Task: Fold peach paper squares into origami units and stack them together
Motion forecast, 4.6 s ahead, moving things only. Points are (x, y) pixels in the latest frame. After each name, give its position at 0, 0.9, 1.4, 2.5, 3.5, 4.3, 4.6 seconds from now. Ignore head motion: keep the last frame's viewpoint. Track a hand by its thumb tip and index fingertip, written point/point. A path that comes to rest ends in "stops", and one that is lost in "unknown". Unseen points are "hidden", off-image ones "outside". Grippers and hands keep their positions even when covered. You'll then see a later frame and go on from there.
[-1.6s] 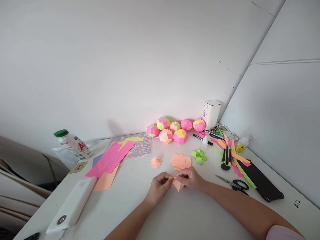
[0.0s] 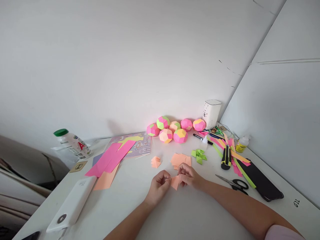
left hand: (170, 179)/(168, 183) (168, 172)/(168, 172) (171, 174)/(171, 175) (170, 173)/(170, 170) (170, 173)/(168, 174) (175, 180)/(176, 175) (174, 179)/(176, 172)

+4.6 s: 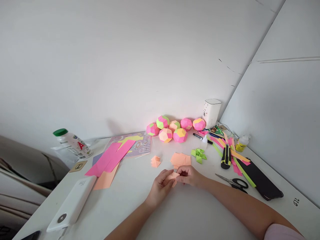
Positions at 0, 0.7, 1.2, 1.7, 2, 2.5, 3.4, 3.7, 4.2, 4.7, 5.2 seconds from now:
left hand: (174, 178)/(175, 171) (173, 176)/(177, 176) (174, 177)/(178, 178) (174, 177)/(177, 180) (174, 177)/(177, 180) (174, 177)/(176, 179) (174, 177)/(176, 177) (174, 176)/(173, 183) (174, 176)/(175, 182) (173, 176)/(178, 179) (172, 176)/(170, 181)

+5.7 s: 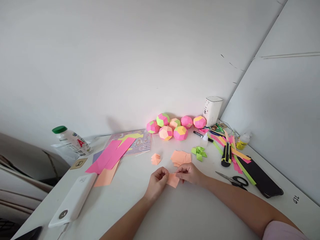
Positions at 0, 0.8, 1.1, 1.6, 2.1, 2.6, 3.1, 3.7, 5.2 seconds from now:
left hand: (168, 174)/(167, 177) (172, 177)/(171, 180) (174, 180)/(173, 181) (171, 174)/(168, 178) (172, 175)/(169, 179) (169, 169)/(173, 173) (172, 173)/(172, 170) (174, 176)/(174, 172) (175, 176)/(175, 173)
right hand: (176, 175)/(176, 176) (176, 177)/(176, 179) (179, 179)/(179, 180) (181, 171)/(182, 170) (181, 172)/(183, 172) (177, 171)/(181, 170) (177, 169)/(178, 167) (176, 174)/(175, 173) (176, 175)/(174, 174)

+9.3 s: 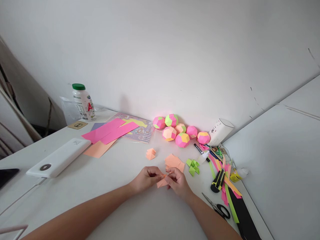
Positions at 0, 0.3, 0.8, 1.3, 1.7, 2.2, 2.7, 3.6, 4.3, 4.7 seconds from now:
peach paper square: (162, 181) (163, 182) (162, 182) (162, 182) (162, 184) (162, 186) (163, 185) (163, 184) (163, 183) (165, 175)
left hand: (164, 176)/(163, 181) (164, 177)/(164, 181) (164, 176)/(164, 181) (164, 177)/(163, 181) (165, 177)/(162, 182) (165, 179)/(158, 183) (165, 178)/(162, 181) (164, 178)/(156, 181) (165, 174)/(162, 180) (163, 171)/(159, 176)
right hand: (166, 177)/(167, 174) (166, 177)/(167, 178) (166, 177)/(165, 179) (166, 178)/(166, 181) (166, 179)/(167, 183) (165, 181)/(165, 186) (166, 180)/(167, 185) (166, 180)/(169, 185) (167, 178)/(168, 183) (168, 175)/(169, 180)

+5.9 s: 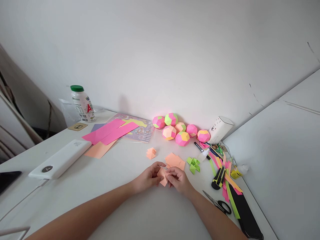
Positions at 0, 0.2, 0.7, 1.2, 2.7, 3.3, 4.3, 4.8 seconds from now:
left hand: (165, 177)/(166, 168) (166, 177)/(167, 173) (166, 177)/(166, 174) (165, 177)/(166, 175) (166, 177)/(167, 175) (166, 178)/(166, 175) (167, 175)/(163, 174) (166, 175)/(164, 178)

